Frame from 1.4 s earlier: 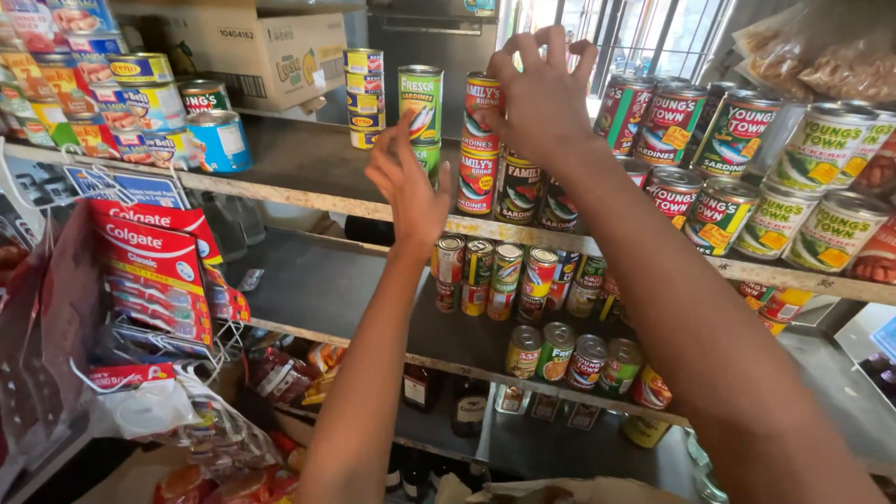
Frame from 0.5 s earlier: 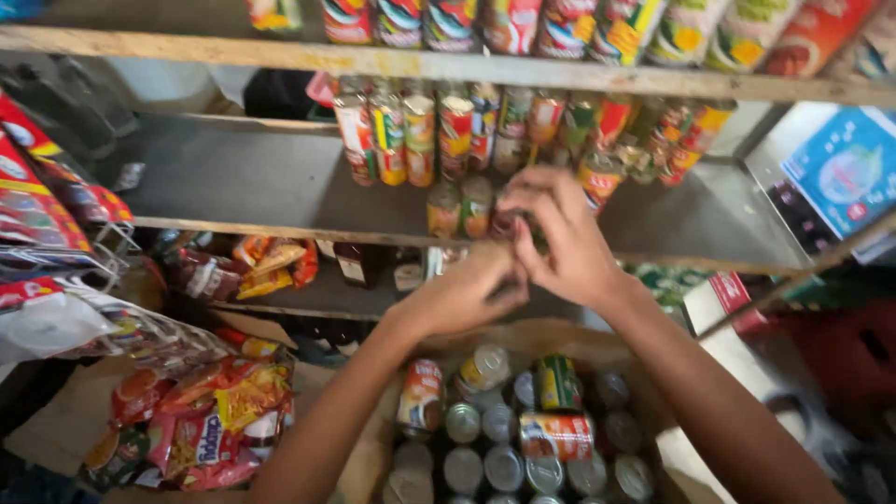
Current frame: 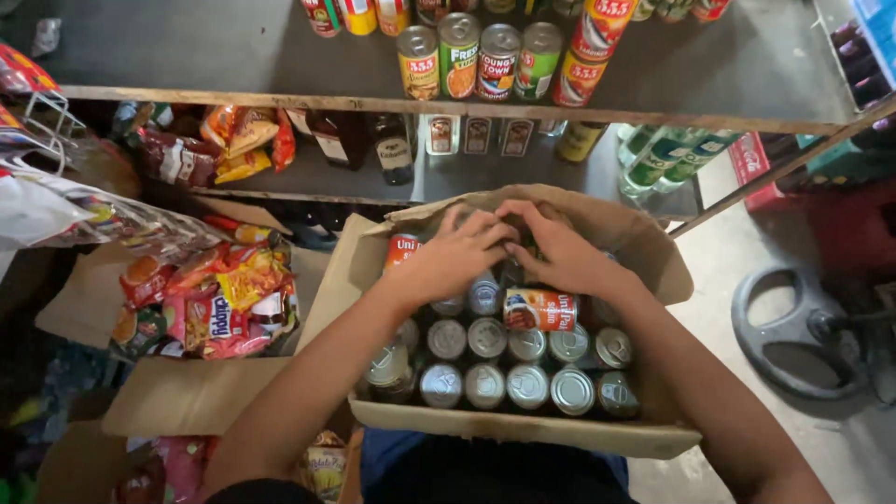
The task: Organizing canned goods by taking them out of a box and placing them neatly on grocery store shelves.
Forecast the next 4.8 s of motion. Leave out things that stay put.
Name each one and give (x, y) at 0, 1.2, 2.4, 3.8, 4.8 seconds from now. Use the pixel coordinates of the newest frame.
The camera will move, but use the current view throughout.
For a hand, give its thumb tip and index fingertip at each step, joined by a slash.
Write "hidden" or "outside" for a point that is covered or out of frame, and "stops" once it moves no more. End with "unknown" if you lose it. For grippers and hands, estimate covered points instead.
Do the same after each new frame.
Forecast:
yellow menudo can: hidden (496, 263) (628, 148) outside outside
left hand: (487, 271)/(511, 252) (491, 214)/(491, 203) (588, 134)/(595, 66) outside (545, 110)/(571, 59)
right hand: (512, 256)/(504, 222) (500, 303)/(486, 249) (591, 200)/(608, 129) outside (665, 20)/outside

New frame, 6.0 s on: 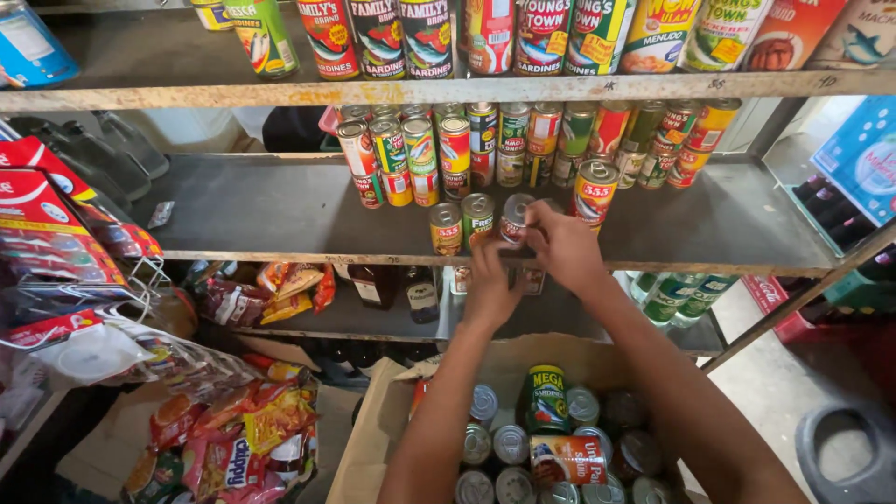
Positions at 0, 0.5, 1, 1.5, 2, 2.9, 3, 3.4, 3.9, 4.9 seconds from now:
red Young's Town sardine can: (517, 223) (523, 135) outside outside outside hidden hidden hidden hidden hidden
green Mega sardine can: (546, 399) (546, 399) (546, 399) (546, 399) (546, 399) (534, 421) (532, 418) (528, 416) (528, 410) (517, 403)
left hand: (525, 279)/(503, 242) (537, 170)/(507, 128) (553, 125)/(522, 51) (523, 123)/(536, 33) (518, 138)/(528, 65) (524, 443)/(533, 398) (525, 444)/(534, 390) (516, 443)/(527, 391) (513, 440)/(528, 382) (496, 437)/(530, 376)
right hand: (524, 232)/(532, 220) (547, 175)/(581, 123) outside outside outside (525, 381)/(518, 377) (522, 378)/(517, 375) (521, 372)/(518, 372) (529, 376)/(525, 370) (554, 359)/(541, 351)

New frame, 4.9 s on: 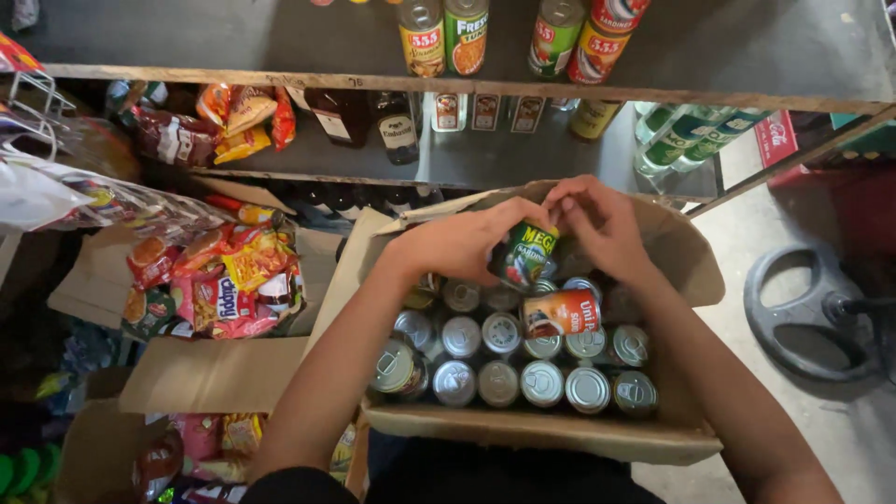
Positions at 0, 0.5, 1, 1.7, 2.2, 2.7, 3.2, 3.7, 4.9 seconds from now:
green Mega sardine can: (525, 255) (567, 199) (644, 113) (656, 51) stops
orange Uni-Pak squid can: (561, 312) (561, 312) (561, 312) (561, 312) (569, 273) (576, 236) (551, 211) (570, 228) outside
left hand: (503, 291)/(548, 227) (531, 245)/(589, 167) (617, 191)/(614, 91) (610, 180)/(642, 114) (548, 261)/(556, 234) (547, 274)/(583, 212) (549, 239)/(542, 165) (547, 267)/(564, 179) outside
right hand: (572, 205)/(558, 196) (566, 209)/(567, 142) (638, 128)/(657, 67) (667, 62)/(743, 6) (563, 195)/(555, 171) (605, 174)/(599, 155) (537, 214)/(547, 155) (558, 220)/(568, 157) outside

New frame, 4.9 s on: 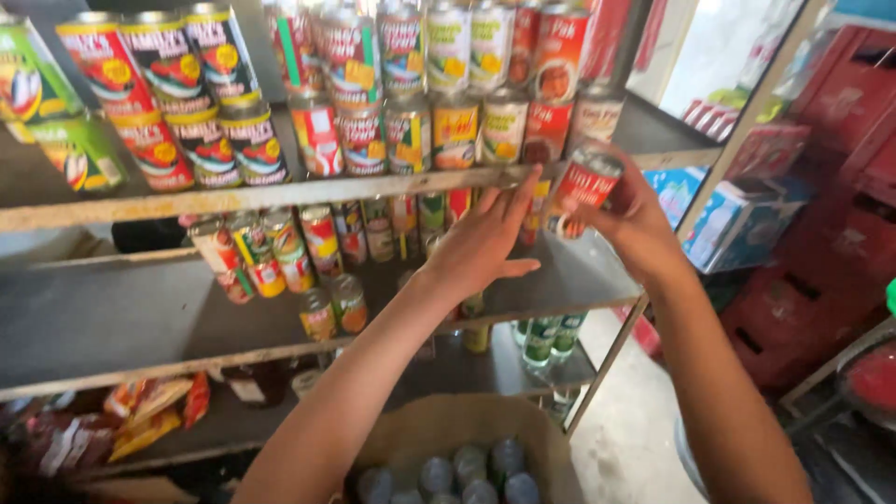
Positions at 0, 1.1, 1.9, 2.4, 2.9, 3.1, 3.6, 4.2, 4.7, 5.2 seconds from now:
orange Uni-Pak squid can: (584, 190) (620, 95) (540, 116) (535, 111) (539, 121) stops
orange Uni-Pak squid can: (310, 486) (310, 486) (310, 486) (310, 486) (310, 486) (310, 486) (310, 486) (366, 419) (426, 348) (613, 24)
left hand: (536, 273)/(535, 175) (596, 171)/(565, 132) (520, 196)/(534, 136) (514, 203)/(527, 135) (518, 313)/(527, 254) (469, 454)/(484, 403) outside (337, 486)/(347, 463) (415, 381)/(443, 331) (551, 180)/(544, 123)
right hand: (566, 215)/(584, 150) (605, 102)/(645, 53) (547, 130)/(550, 82) (537, 132)/(549, 82) (531, 203)/(550, 170) (439, 334)/(433, 319) (385, 487)/(368, 471) (402, 492)/(386, 470) (426, 360)/(427, 306) (585, 46)/outside

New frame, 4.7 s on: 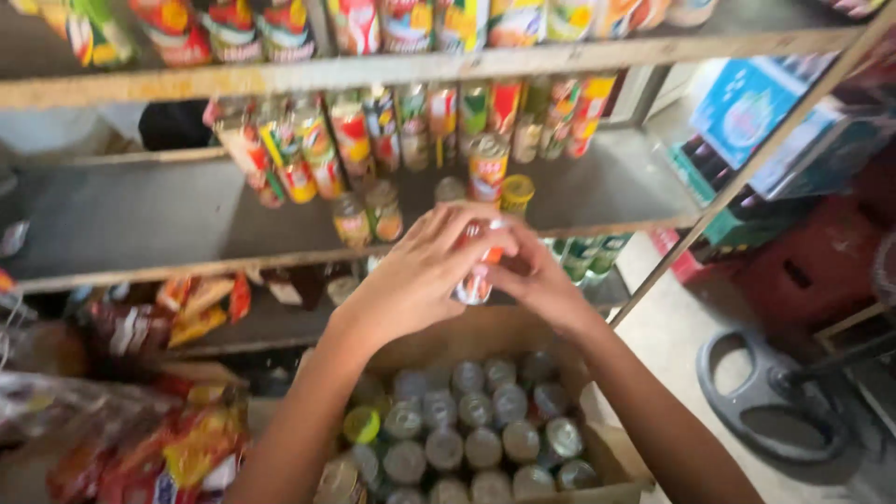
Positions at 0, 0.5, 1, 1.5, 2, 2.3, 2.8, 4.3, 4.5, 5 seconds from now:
orange Uni-Pak squid can: (479, 266) outside outside outside outside stops
green Young's Town sardine can: hidden hidden hidden hidden hidden hidden hidden (469, 377) (467, 362) (474, 319)
left hand: (468, 300)/(503, 248) (640, 66)/outside (609, 84)/(631, 1) (608, 81)/(627, 5) (601, 130)/(621, 62) (521, 311)/(533, 300) (454, 411)/(461, 398) (454, 406)/(449, 373) (460, 402)/(455, 370) (476, 336)/(489, 332)
right hand: (477, 278)/(477, 221) outside outside outside outside (508, 212)/(504, 184) (460, 369)/(446, 367) (480, 365)/(489, 360) (481, 341)/(484, 334) (468, 333)/(463, 287)

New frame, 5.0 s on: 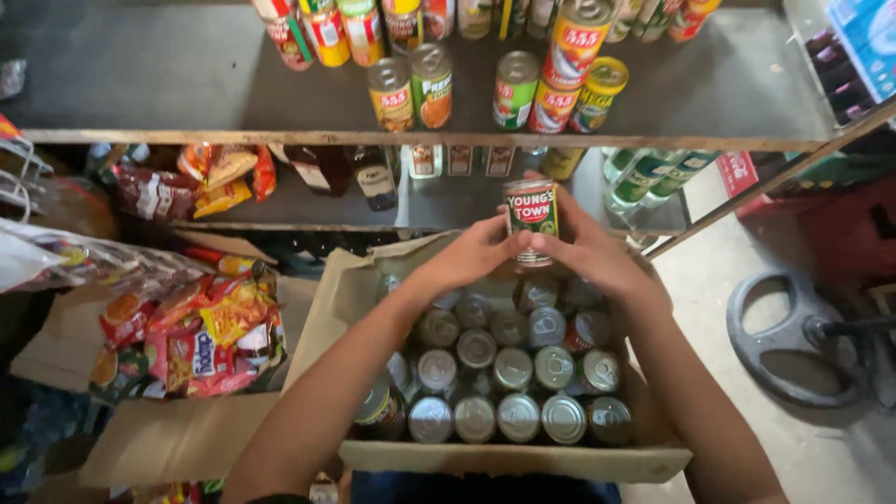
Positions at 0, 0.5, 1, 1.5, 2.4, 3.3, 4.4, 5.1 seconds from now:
green Young's Town sardine can: (532, 221) (533, 214) (574, 128) hidden outside hidden hidden hidden
left hand: (528, 241)/(540, 237) (504, 206)/(524, 237) (511, 129)/(541, 134) outside outside (487, 338)/(484, 301) (490, 338)/(482, 301) (486, 335)/(487, 291)
right hand: (529, 238)/(526, 178) (537, 224)/(524, 184) (554, 168)/(581, 62) unknown

